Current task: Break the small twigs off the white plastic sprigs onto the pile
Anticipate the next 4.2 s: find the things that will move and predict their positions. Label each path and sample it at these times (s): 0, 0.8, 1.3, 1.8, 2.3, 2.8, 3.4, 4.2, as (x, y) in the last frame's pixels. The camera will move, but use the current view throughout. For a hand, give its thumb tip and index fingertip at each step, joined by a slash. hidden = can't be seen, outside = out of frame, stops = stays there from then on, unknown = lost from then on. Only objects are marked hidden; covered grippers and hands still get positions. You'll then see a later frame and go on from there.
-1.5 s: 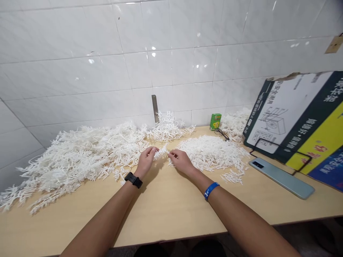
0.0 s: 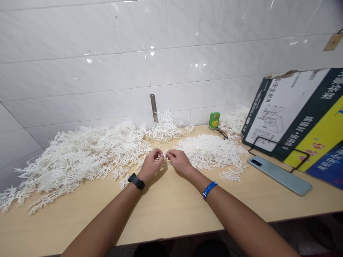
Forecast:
white plastic sprig: (162, 158) (161, 158) (159, 155) (153, 155) (161, 154) (162, 157) stops
left hand: (162, 156)/(162, 156) (162, 155)/(163, 155) (160, 153)/(159, 148) (145, 145)/(148, 143) (156, 150)/(159, 148) (164, 158)/(166, 153) (165, 159)/(165, 157) (163, 156)/(164, 157)
right hand: (167, 154)/(166, 160) (167, 155)/(165, 160) (180, 145)/(176, 143) (176, 148)/(172, 148) (169, 156)/(166, 153) (168, 155)/(165, 155) (166, 157)/(165, 159) (166, 156)/(166, 159)

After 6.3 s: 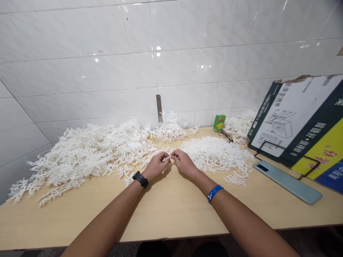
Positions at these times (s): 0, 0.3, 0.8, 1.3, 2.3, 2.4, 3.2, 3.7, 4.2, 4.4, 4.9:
left hand: (169, 160)/(170, 161) (169, 160)/(169, 161) (171, 160)/(172, 160) (169, 157)/(169, 158) (168, 157)/(169, 153) (168, 157)/(169, 153) (169, 164)/(173, 155) (170, 158)/(170, 158) (169, 158)/(169, 160) stops
right hand: (173, 156)/(172, 159) (173, 157)/(172, 160) (173, 157)/(170, 160) (169, 158)/(168, 160) (180, 151)/(177, 152) (184, 150)/(180, 146) (169, 160)/(168, 163) (172, 157)/(171, 159) stops

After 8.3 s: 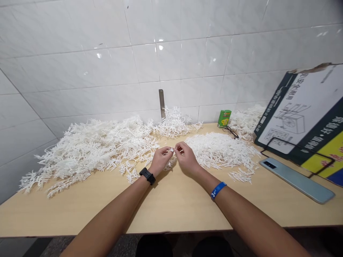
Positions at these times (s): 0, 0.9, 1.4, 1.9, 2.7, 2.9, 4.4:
white plastic sprig: (171, 156) (169, 156) (169, 156) (167, 157) (166, 156) (164, 156) (168, 157)
left hand: (173, 152)/(175, 153) (172, 149)/(172, 151) (174, 149)/(173, 151) (174, 149)/(173, 151) (168, 146)/(168, 152) (167, 145)/(167, 152) (171, 148)/(175, 151)

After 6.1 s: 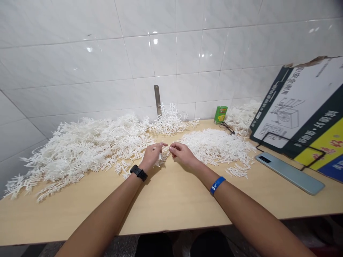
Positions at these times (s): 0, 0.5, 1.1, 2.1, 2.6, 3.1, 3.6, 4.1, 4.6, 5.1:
left hand: (163, 142)/(167, 146) (165, 144)/(165, 149) (167, 147)/(168, 149) (168, 147)/(167, 150) (169, 146)/(169, 149) (164, 144)/(167, 145) (165, 152)/(168, 149) (169, 151)/(173, 149) stops
right hand: (168, 149)/(170, 152) (170, 148)/(169, 149) (171, 149)/(171, 148) (168, 151)/(165, 151) (167, 150)/(168, 153) (192, 136)/(189, 132) (170, 152)/(165, 151) (169, 153)/(165, 152) (171, 152)/(168, 152) (171, 152)/(170, 153)

